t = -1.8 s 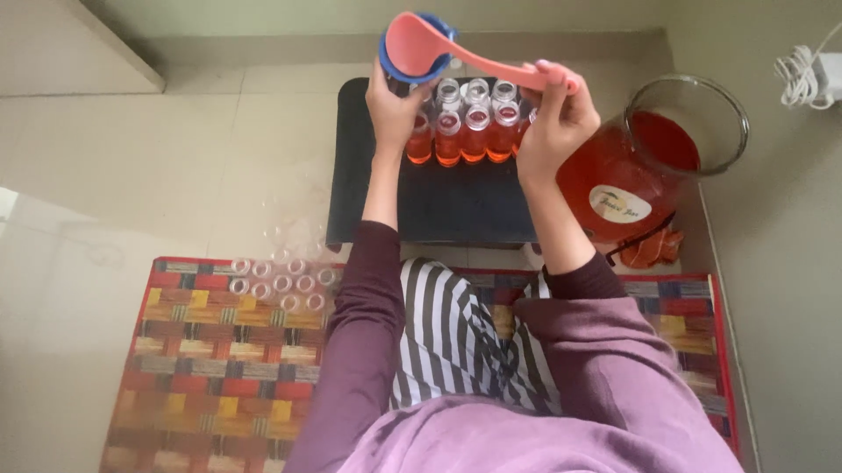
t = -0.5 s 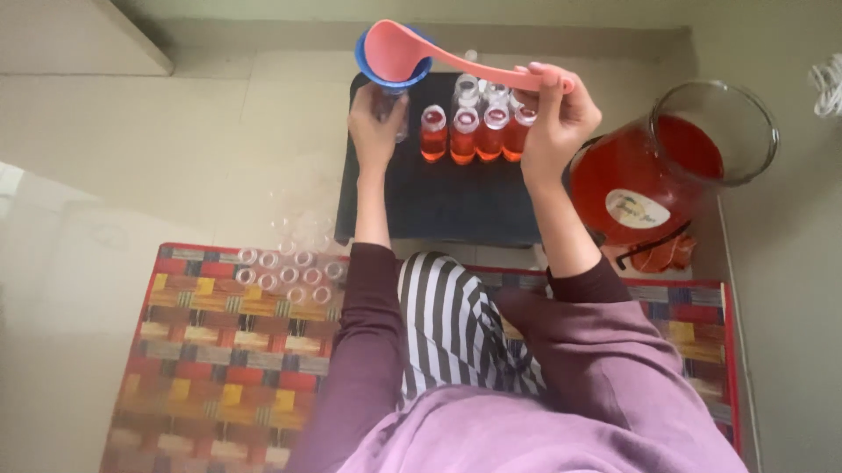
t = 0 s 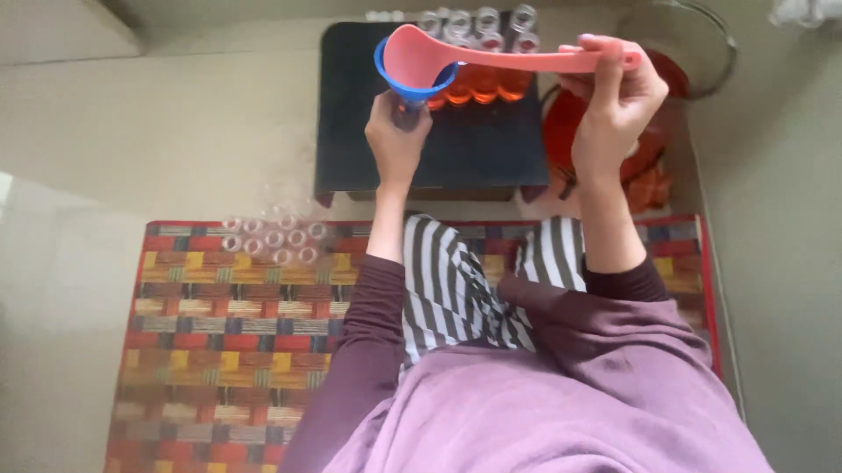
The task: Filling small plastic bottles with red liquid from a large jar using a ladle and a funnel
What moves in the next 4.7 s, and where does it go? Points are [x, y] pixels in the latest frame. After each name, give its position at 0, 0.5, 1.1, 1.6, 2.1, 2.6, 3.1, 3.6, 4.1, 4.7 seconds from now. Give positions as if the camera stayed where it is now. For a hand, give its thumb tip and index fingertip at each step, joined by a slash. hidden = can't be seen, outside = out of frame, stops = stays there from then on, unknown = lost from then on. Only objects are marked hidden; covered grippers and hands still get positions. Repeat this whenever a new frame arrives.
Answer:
pink plastic ladle: [493, 59] [549, 66] [580, 87] [635, 55] [589, 100] [660, 60] [582, 111] [650, 67] [591, 109] [659, 52]
blue plastic funnel: [416, 79] [456, 89] [472, 92] [481, 101] [493, 108] [498, 111] [498, 112] [499, 112] [506, 116] [506, 114]
small clear plastic bottle: [408, 116] [442, 120] [456, 128] [461, 137] [469, 142] [473, 145] stops
left hand: [421, 108]/[409, 101] [463, 108]/[446, 82] [478, 120]/[468, 111] [481, 132]/[471, 116] [489, 140]/[480, 122] [491, 143]/[482, 126] [493, 141]/[484, 126] stops
right hand: [615, 50]/[580, 47] [652, 81]/[634, 77] [593, 66]/[580, 82] [707, 47]/[695, 55] [596, 93]/[589, 102] [751, 49]/[731, 57] [588, 107]/[579, 113] [728, 48]/[706, 57] [596, 98]/[585, 110] [724, 57]/[702, 82]

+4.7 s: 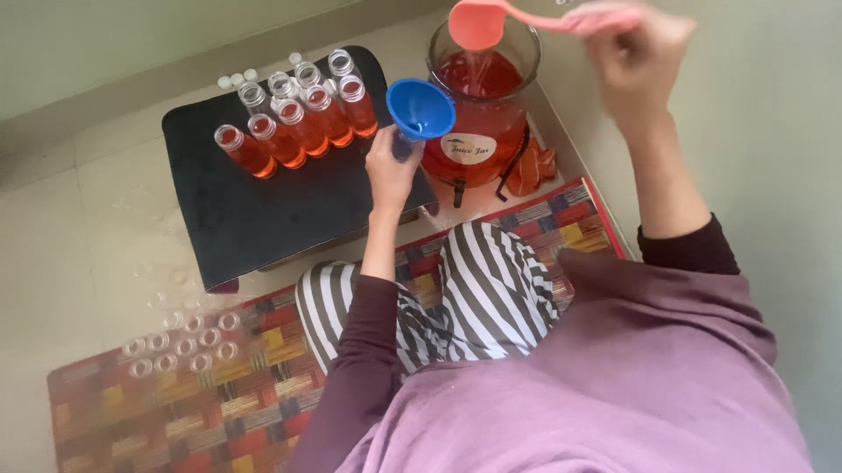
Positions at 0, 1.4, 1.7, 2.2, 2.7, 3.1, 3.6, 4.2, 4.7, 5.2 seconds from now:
pink plastic ladle: [533, 20] [488, 85] [512, 69] [522, 38] [506, 76] [550, 15] [494, 90] [534, 32] [501, 84] [514, 5]
right hand: [589, 11]/[579, 38] [491, 99]/[490, 97] [550, 25]/[544, 47] [568, 53]/[573, 70] [518, 46]/[513, 61] outside/[611, 20] [499, 83]/[496, 87] [573, 40]/[566, 52] [507, 68]/[503, 81] outside/[626, 11]

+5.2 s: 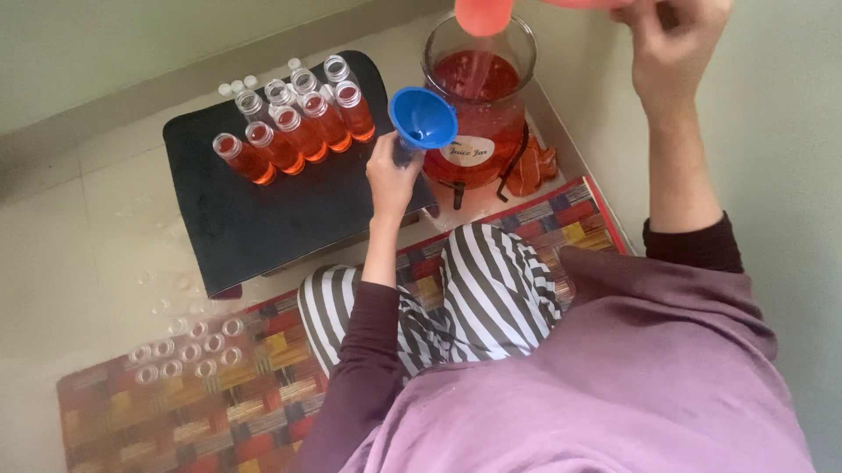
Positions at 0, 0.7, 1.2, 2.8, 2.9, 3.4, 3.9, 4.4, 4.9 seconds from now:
pink plastic ladle: [507, 5] [508, 73] [519, 26] [459, 26] [446, 19] [501, 49] [502, 72] [479, 74] [497, 71]
right hand: outside/[620, 7] [536, 26]/[538, 50] [551, 40]/[549, 37] outside outside [576, 55]/[569, 84] [509, 30]/[511, 50] [473, 72]/[473, 75] [504, 32]/[507, 47]

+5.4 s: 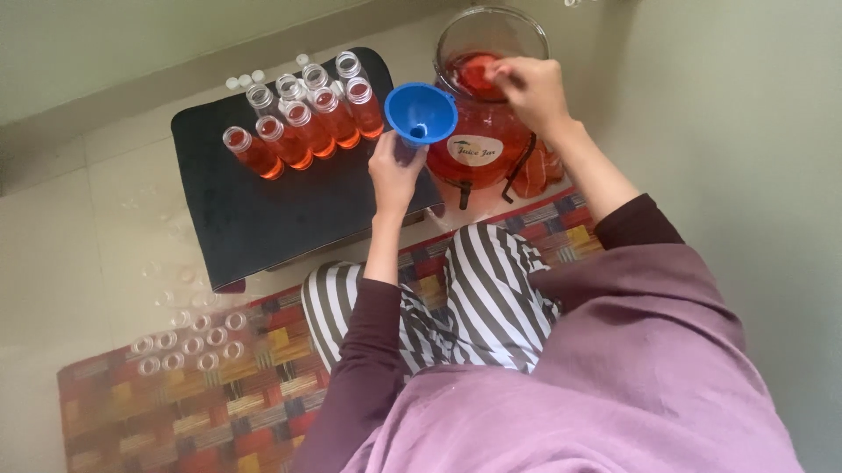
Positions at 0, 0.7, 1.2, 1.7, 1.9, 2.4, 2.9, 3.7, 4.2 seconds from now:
right hand: [492, 74]/[487, 79] [485, 81]/[488, 87] [506, 37]/[508, 54] [494, 75]/[488, 79] [503, 40]/[501, 58] [486, 82]/[485, 85] [495, 56]/[501, 71] [488, 57]/[498, 70] [484, 76]/[480, 81]

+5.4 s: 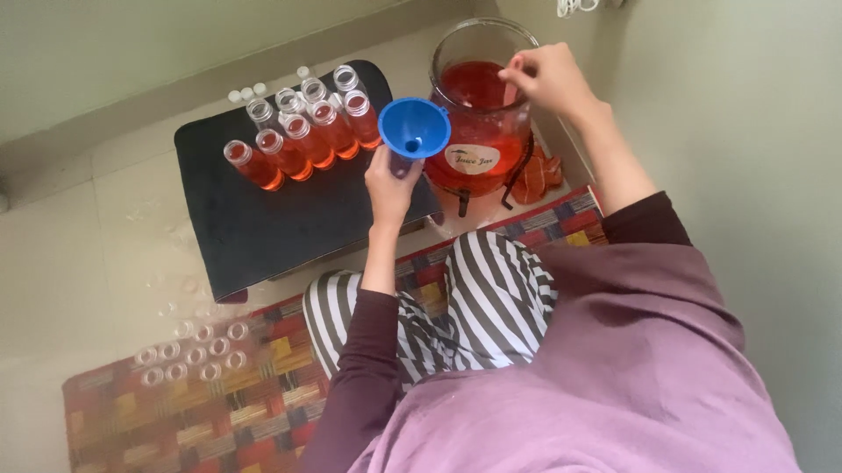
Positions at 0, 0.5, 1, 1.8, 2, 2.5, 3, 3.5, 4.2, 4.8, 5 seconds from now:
pink plastic ladle: [509, 87] [487, 84] [484, 85] [486, 84] [480, 85] [491, 91] [502, 95] [473, 86] [476, 86] [487, 88] [476, 82]
right hand: [497, 73]/[510, 91] [492, 59]/[491, 73] [483, 87]/[480, 91] [484, 85]/[482, 86] [484, 67]/[482, 79] [486, 86]/[487, 90] [493, 69]/[501, 84] [482, 80]/[475, 88] [480, 84]/[475, 89] [483, 88]/[482, 93] [486, 79]/[480, 86]

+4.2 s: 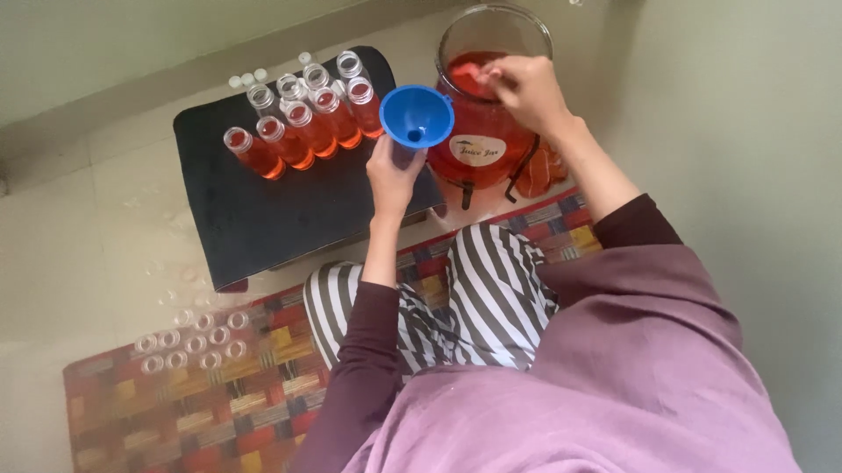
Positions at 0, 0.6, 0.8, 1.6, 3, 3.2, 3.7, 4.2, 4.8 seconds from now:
pink plastic ladle: [482, 75] [493, 77] [481, 71] [487, 67] [500, 67] [491, 64] [503, 71] [506, 76] [497, 61]
right hand: [485, 73]/[480, 78] [488, 78]/[487, 82] [492, 67]/[485, 75] [492, 50]/[490, 62] [496, 64]/[498, 68] [499, 47]/[493, 57] [494, 72]/[500, 78] [510, 42]/[515, 56] [508, 48]/[501, 53]

